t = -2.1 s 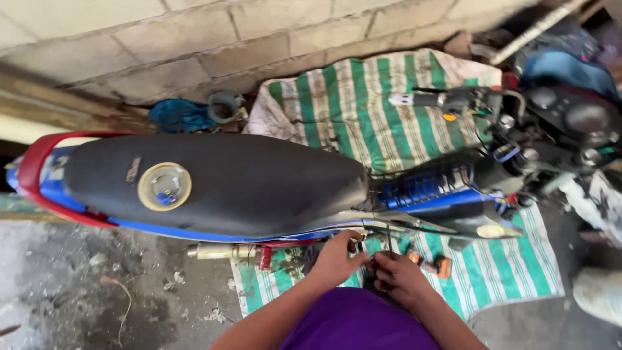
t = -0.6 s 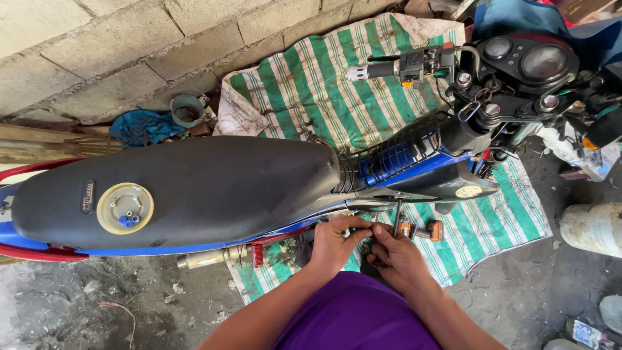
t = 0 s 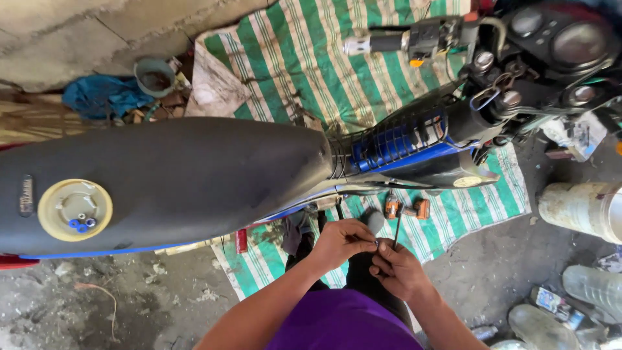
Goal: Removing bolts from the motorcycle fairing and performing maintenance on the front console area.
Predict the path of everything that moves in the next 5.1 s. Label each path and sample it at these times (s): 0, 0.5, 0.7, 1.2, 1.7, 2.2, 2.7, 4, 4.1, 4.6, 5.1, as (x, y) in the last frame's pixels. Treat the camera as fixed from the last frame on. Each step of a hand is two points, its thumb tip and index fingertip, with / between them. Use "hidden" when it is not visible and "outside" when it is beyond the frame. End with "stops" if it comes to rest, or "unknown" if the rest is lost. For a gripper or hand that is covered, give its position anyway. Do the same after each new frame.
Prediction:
black hex key: (397, 231) (396, 221) (389, 226) (381, 216) (376, 179) (376, 178) (368, 223) (366, 229) (367, 225) (369, 213) (357, 175)
blue-headed bolt: (376, 243) (376, 232) (369, 239) (363, 229) (359, 188) (354, 167) (361, 155) hidden hidden hidden hidden
left hand: (375, 248)/(374, 242) (335, 191)/(328, 183) (337, 191)/(329, 184) (344, 193)/(335, 193) (356, 189)/(356, 180) (356, 165)/(353, 160) (362, 156)/(361, 148) (360, 153)/(356, 143) (361, 153)/(356, 143) (359, 154)/(357, 142) (349, 154)/(356, 142)
right hand: (381, 243)/(380, 250) (383, 230)/(383, 234) (376, 237)/(377, 245) (368, 228)/(377, 236) (365, 187)/(364, 190) (367, 185)/(367, 188) (366, 232)/(364, 239) (366, 236)/(362, 242) (371, 233)/(361, 237) (369, 226)/(366, 226) (359, 182)/(356, 182)

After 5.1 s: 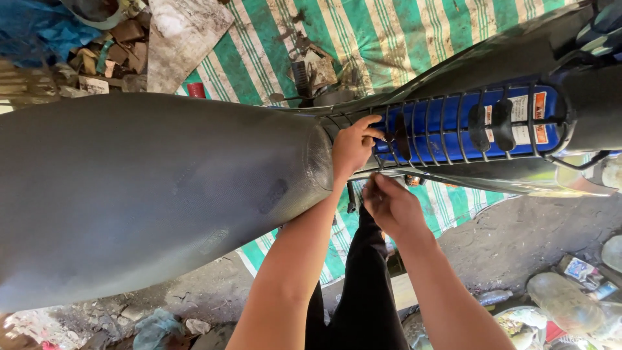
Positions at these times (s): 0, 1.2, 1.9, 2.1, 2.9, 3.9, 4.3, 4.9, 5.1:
black hex key: (378, 167) (368, 145) (371, 144) (372, 144) (373, 139) (368, 138) (367, 144) (370, 142) (366, 147)
left hand: (369, 136)/(381, 117) (346, 148)/(344, 141) (350, 150)/(336, 146) (328, 154)/(335, 149) (359, 146)/(354, 132) (353, 145)/(345, 124) (348, 145)/(336, 130) (363, 147)/(352, 134) (360, 150)/(341, 136)
right hand: (381, 179)/(376, 177) (358, 146)/(355, 145) (366, 141)/(361, 141) (369, 141)/(363, 139) (371, 138)/(363, 139) (371, 142)/(363, 139) (372, 143)/(370, 138) stops

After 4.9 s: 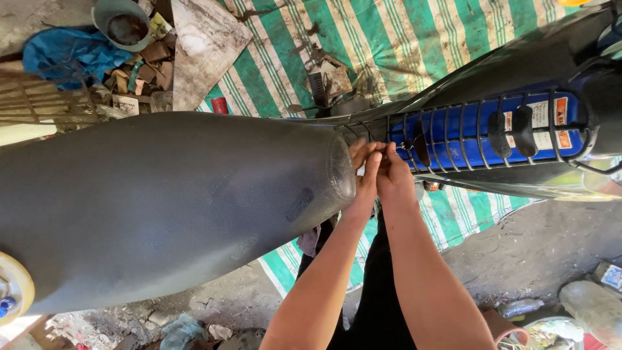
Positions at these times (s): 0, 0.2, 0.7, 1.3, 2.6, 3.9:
black hex key: (387, 147) (384, 152) (382, 152) (389, 154) (386, 162) (394, 148)
left hand: (381, 153)/(369, 140) (377, 155)/(359, 142) (371, 163)/(360, 137) (354, 153)/(335, 150) (340, 155)/(328, 146) (341, 163)/(335, 150)
right hand: (391, 147)/(383, 145) (393, 148)/(387, 143) (392, 144)/(384, 144) (403, 146)/(395, 147) (404, 148)/(402, 147) (400, 147)/(399, 142)

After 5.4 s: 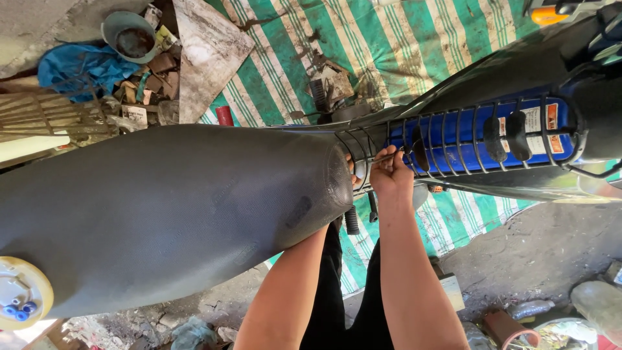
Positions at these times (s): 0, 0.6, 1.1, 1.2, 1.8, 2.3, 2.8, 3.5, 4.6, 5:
black hex key: (387, 157) (390, 156) (383, 213) (384, 220) (391, 268) (369, 256) (377, 261) (389, 269) (557, 319) outside
left hand: (338, 179)/(337, 166) (335, 183)/(336, 170) (341, 184)/(342, 170) (341, 183)/(343, 169) (303, 276)/(304, 261) (16, 325)/(1, 318) outside outside outside/(613, 336) (620, 277)/(582, 254)
right hand: (399, 154)/(396, 150) (399, 154)/(396, 150) (398, 209)/(395, 204) (417, 233)/(413, 227) (395, 278)/(390, 269) (374, 270)/(375, 250) (386, 271)/(384, 253) (397, 278)/(393, 264) (562, 330)/(546, 322) outside

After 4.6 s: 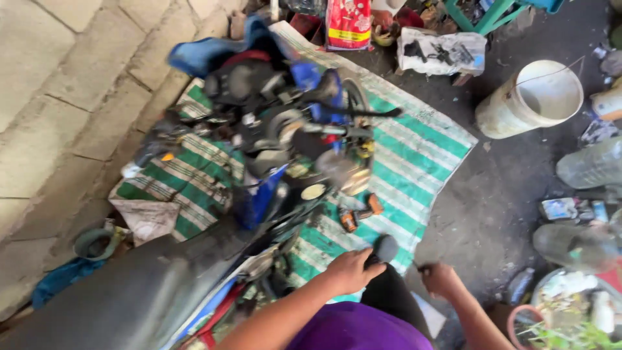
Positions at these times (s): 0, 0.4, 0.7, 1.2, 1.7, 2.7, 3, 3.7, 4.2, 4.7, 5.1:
black hex key: (418, 266) (491, 229) (453, 150) (456, 10) outside (153, 13) (102, 57) (133, 178) (123, 135) (139, 137) (126, 178)
motorcycle handlebar assembly with gauges: (255, 122) (255, 122) (255, 122) (255, 122) (255, 122) (255, 122) (255, 122) (255, 122) (249, 118) (264, 120) (272, 134)
left hand: (383, 266)/(370, 249) (371, 214)/(361, 214) (375, 192)/(370, 198) (386, 70)/(378, 81) outside (166, 8)/(168, 20) (131, 28)/(140, 44) (90, 131)/(101, 138) (143, 133)/(154, 133) (150, 88)/(153, 86) (170, 29)/(187, 34)
right hand: (422, 272)/(417, 274) (505, 237)/(492, 236) (462, 155)/(450, 153) (469, 7)/(459, 18) outside (159, 15)/(161, 5) (105, 59)/(118, 57) (127, 174)/(142, 178) (112, 129)/(117, 126) (133, 146)/(148, 143) (122, 172)/(130, 170)

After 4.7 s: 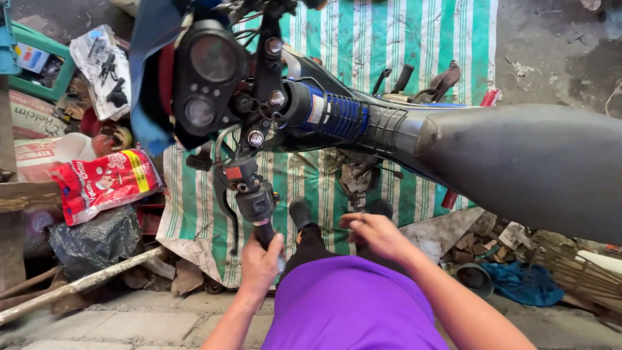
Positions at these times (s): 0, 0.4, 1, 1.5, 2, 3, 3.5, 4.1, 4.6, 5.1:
black hex key: (340, 229) (391, 230) (459, 230) outside outside outside (436, 223) (312, 215) (279, 222) (283, 214)
blue-headed bolt: hidden hidden hidden hidden hidden outside (484, 200) (289, 218) (268, 219) (270, 221)
motorcycle handlebar assembly with gauges: (245, 103) (252, 80) (255, 76) stops
left hand: (280, 236)/(278, 239) (197, 222)/(194, 212) (215, 179)/(185, 159) (415, 238)/(410, 220) (391, 225)/(381, 213) (424, 228)/(421, 218) (435, 250)/(434, 242) (289, 215)/(293, 214) (269, 216)/(271, 213) (268, 223)/(270, 214)
right hand: (353, 225)/(341, 220) (387, 235)/(380, 235) (455, 238)/(441, 230) outside outside outside (425, 247)/(423, 244) (300, 225)/(297, 217) (266, 226)/(264, 221) (265, 226)/(271, 217)

